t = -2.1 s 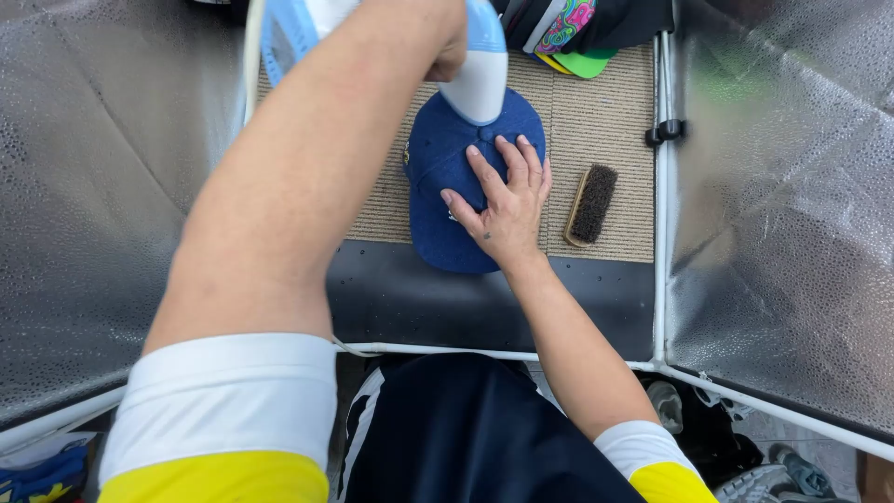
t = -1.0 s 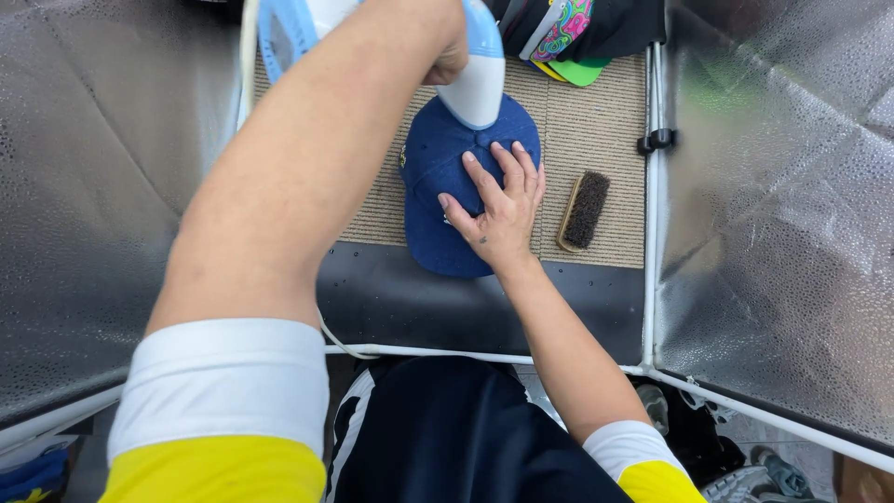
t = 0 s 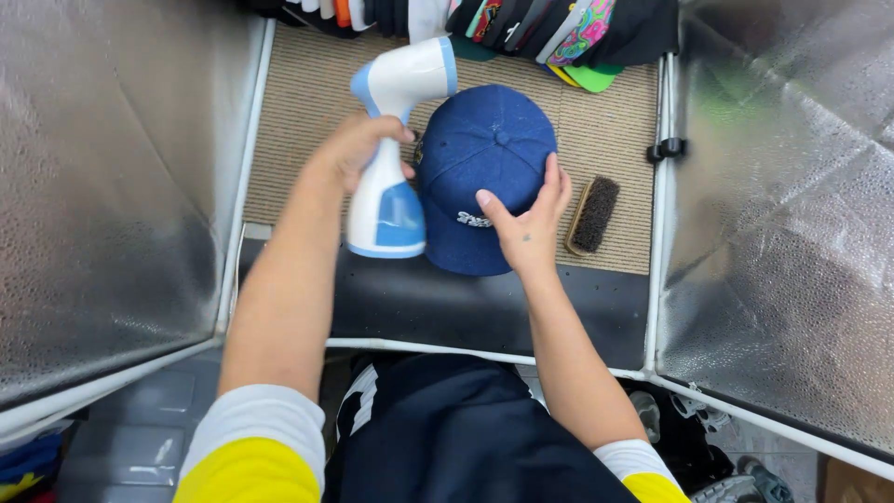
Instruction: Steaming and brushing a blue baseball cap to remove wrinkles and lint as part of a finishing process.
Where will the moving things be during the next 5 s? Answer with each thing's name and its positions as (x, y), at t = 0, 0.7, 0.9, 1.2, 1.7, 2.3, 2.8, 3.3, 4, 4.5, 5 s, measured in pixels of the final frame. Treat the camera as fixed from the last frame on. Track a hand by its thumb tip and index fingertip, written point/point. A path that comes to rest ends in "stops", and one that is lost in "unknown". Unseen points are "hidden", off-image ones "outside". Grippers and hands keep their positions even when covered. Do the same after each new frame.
blue baseball cap: (483, 173) (494, 175) (493, 173) (488, 171) (487, 176) (489, 169) (490, 169) (490, 169) (492, 182) (517, 196) (501, 178)
white and blue handheld steamer: (391, 147) (373, 256) (383, 236) (368, 204) (410, 293) (406, 279) (411, 292) (391, 267) (404, 115) (404, 183) (359, 249)
left hand: (409, 141)/(407, 133) (399, 247)/(392, 253) (405, 227)/(396, 228) (395, 197)/(388, 195) (426, 271)/(423, 275) (424, 261)/(418, 265) (425, 269)/(420, 274) (411, 249)/(402, 253) (427, 115)/(405, 90) (429, 178)/(430, 164) (374, 254)/(358, 240)
right hand: (483, 195)/(552, 154) (503, 115)/(507, 89) (498, 116)/(504, 88) (499, 116)/(506, 89) (497, 116)/(505, 90) (500, 115)/(508, 87) (501, 114)/(507, 88) (502, 113)/(508, 88) (510, 108)/(505, 88) (509, 107)/(505, 87) (508, 129)/(517, 98)

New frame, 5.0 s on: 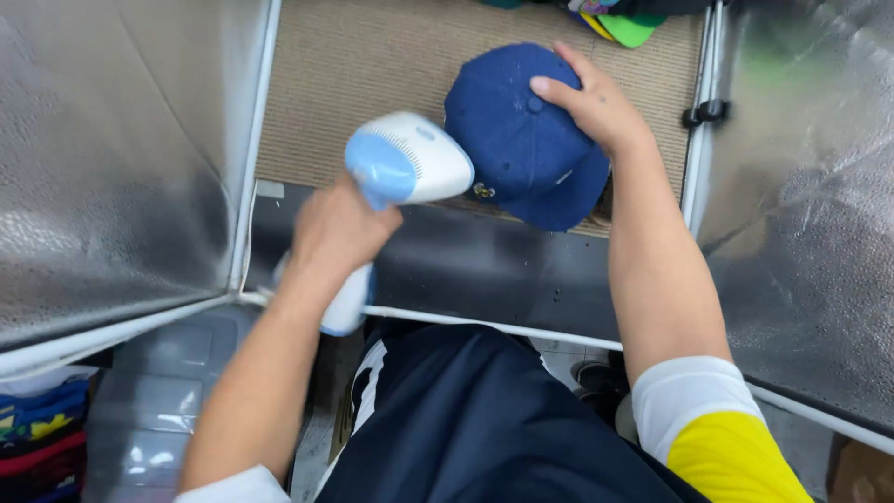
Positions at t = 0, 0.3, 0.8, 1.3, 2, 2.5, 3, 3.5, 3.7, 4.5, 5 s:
blue baseball cap: (528, 133) (530, 125) (536, 142) (524, 142) (525, 139) (525, 139) (516, 131) (509, 124) (519, 140) (530, 140) (533, 131)
white and blue handheld steamer: (374, 203) (443, 190) (441, 128) (390, 201) (398, 170) (417, 187) (427, 181) (456, 172) (435, 217) (438, 174) (406, 199)
left hand: (389, 208)/(374, 193) (457, 186)/(451, 163) (466, 122)/(460, 107) (418, 187)/(412, 182) (422, 163)/(417, 161) (431, 194)/(410, 177) (443, 200)/(414, 170) (463, 196)/(426, 156) (444, 232)/(411, 198) (455, 185)/(428, 161) (424, 220)/(392, 186)
right hand: (541, 75)/(552, 42) (562, 64)/(566, 59) (598, 113)/(613, 120) (555, 69)/(575, 37) (545, 67)/(561, 36) (548, 64)/(561, 37) unknown

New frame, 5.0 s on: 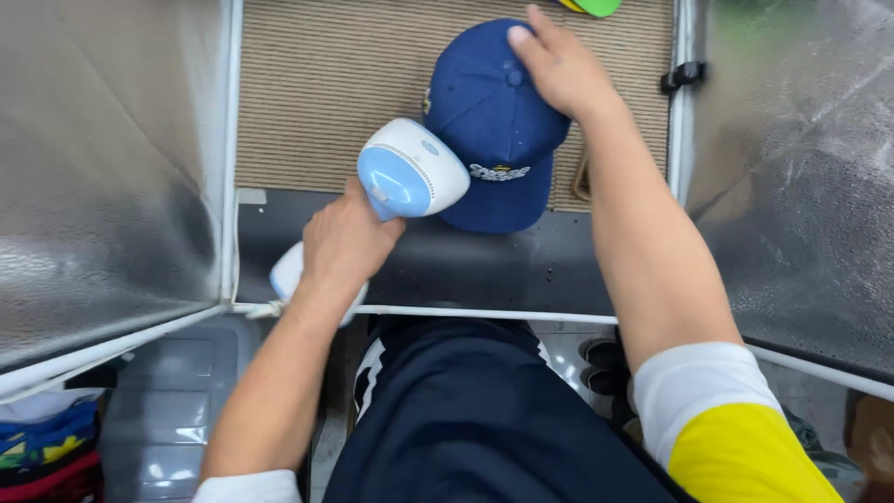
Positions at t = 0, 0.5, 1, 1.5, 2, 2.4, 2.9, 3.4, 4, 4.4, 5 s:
blue baseball cap: (497, 123) (484, 131) (481, 112) (480, 114) (476, 127) (480, 128) (485, 127) (479, 132) (483, 143) (474, 139) (470, 140)
white and blue handheld steamer: (377, 207) (588, 169) (642, 193) (571, 222) (558, 247) (563, 219) (559, 238) (564, 245) (589, 208) (612, 198) (632, 174)
left hand: (397, 225)/(362, 195) (587, 240)/(582, 194) (477, 163)/(512, 134) (537, 50)/(491, 8) (522, 76)/(503, 32) (516, 65)/(490, 19) (515, 63)/(491, 34) (512, 76)/(494, 43) (520, 90)/(505, 59) (506, 68)/(499, 58) (497, 67)/(491, 63)
right hand: (522, 40)/(535, 12) (558, 220)/(571, 182) (610, 182)/(643, 166) (573, 185)/(563, 202) (558, 206)/(541, 224) (569, 181)/(551, 216) (562, 201)/(540, 221) (566, 204)/(548, 221) (586, 170)/(569, 193) (583, 192)/(597, 169) (579, 193)/(627, 137)

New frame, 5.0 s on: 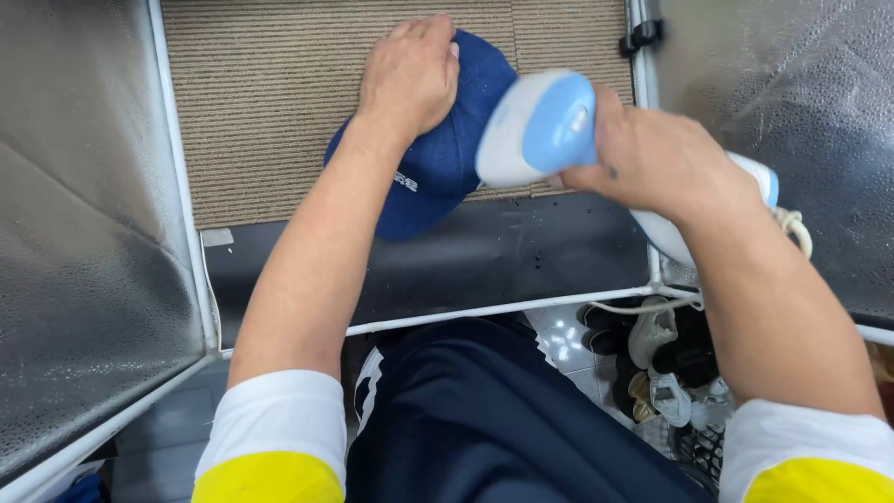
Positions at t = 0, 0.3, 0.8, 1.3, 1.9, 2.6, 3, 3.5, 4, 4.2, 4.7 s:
blue baseball cap: (436, 134) (432, 137) (438, 132) (443, 132) (441, 134) (434, 127) (428, 92) stops
white and blue handheld steamer: (608, 151) (579, 125) (601, 157) (569, 199) (578, 174) (568, 225) (545, 192) (535, 190) (191, 125) (182, 85) (173, 87)
left hand: (452, 52)/(445, 48) (453, 53)/(446, 42) (451, 51)/(444, 44) (451, 49)/(441, 40) (450, 47)/(442, 37) (387, 34)/(387, 26) (380, 168)/(380, 167) (388, 182)/(391, 196) (304, 232)/(261, 209) (291, 189)/(221, 162) (258, 154)/(190, 132)
right hand: (556, 178)/(599, 112) (542, 153)/(586, 80) (571, 138)/(575, 147) (555, 169)/(550, 188) (562, 135)/(549, 163) (547, 201)/(555, 194) (517, 172)/(531, 178) (511, 210)/(543, 168) (188, 167)/(230, 90) (148, 109)/(213, 54) (174, 124)/(209, 77)

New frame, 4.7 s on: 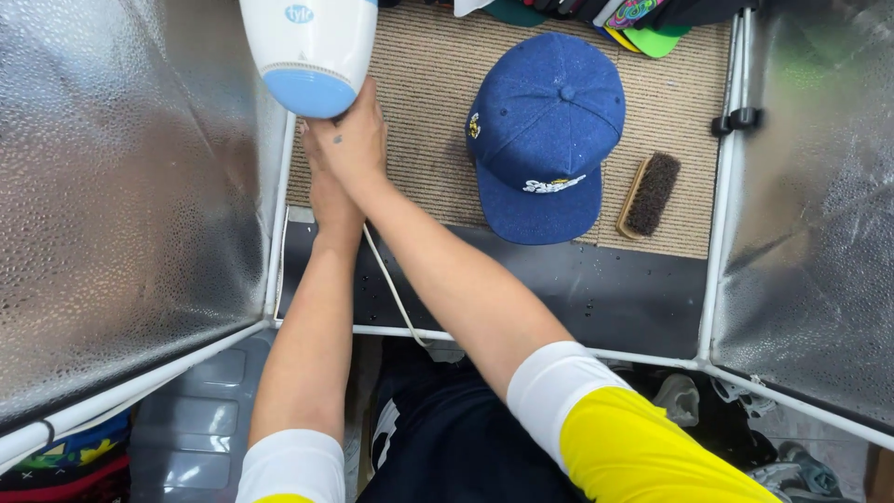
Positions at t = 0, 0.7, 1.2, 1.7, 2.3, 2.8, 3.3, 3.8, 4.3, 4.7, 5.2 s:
blue baseball cap: (545, 137) (544, 153) (554, 161) (533, 157) (538, 156) (537, 164) (534, 165) (562, 162) (559, 167) stops
wooden bristle brush: (648, 196) (648, 196) (648, 214) (706, 137) (654, 26) (558, 139) (556, 117) (640, 61) (595, 118) (673, 103) (648, 136)
left hand: (360, 154)/(308, 122) (525, 156)/(466, 118) (546, 182)/(461, 151) (487, 201)/(464, 181) (488, 215)/(477, 192) (485, 213)/(474, 194) (481, 217)/(469, 197) (551, 212)/(534, 169) (580, 205)/(553, 167) (576, 208)/(550, 167) (517, 227)/(537, 174)
right hand: (309, 115)/(346, 80) (599, 91)/(595, 98) (639, 135)/(654, 138) (730, 135)/(756, 129) (646, 89)/(653, 47) (575, 162)/(566, 124) (577, 138)/(567, 98) (620, 106)/(626, 65) (600, 128)/(605, 91) (636, 119)/(651, 83) (645, 137)/(654, 116)

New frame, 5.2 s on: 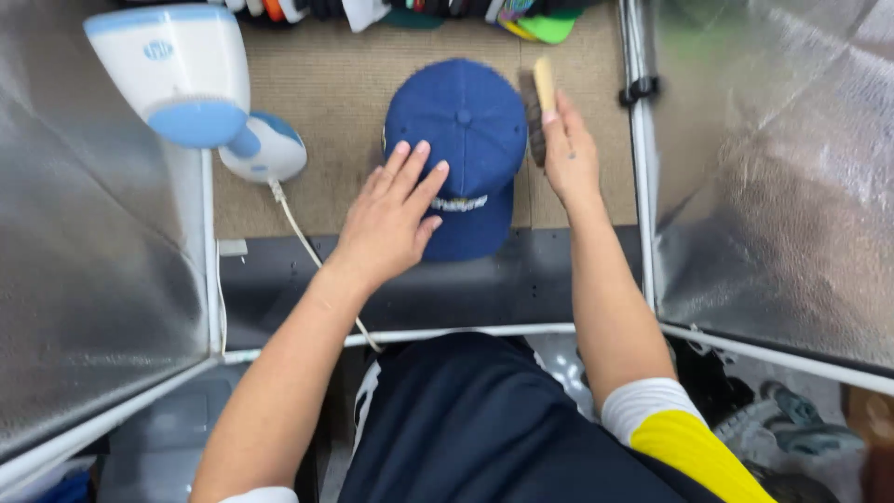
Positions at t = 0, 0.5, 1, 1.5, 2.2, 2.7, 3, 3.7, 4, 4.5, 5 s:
wooden bristle brush: (539, 109) (526, 164) (548, 127) (554, 137) (524, 175) (520, 64) (482, 58) (535, 96) (526, 147) (474, 80) (430, 48)
left hand: (434, 216)/(441, 161) (472, 192)/(462, 141) (480, 194)/(453, 147) (478, 193)/(446, 148) (478, 193)/(447, 150) (478, 192)/(446, 150) (477, 190)/(447, 154) (479, 191)/(446, 150) (478, 194)/(447, 152) (495, 121)/(439, 55) (428, 82)/(426, 37)
right hand: (544, 110)/(550, 89) (535, 149)/(542, 133) (534, 157)/(556, 117) (547, 150)/(563, 118) (533, 163)/(532, 161) (514, 88)/(526, 54) (494, 80)/(496, 48) (529, 123)/(535, 110) (543, 162)/(556, 137) (456, 158)/(501, 107) (437, 169)/(451, 145)

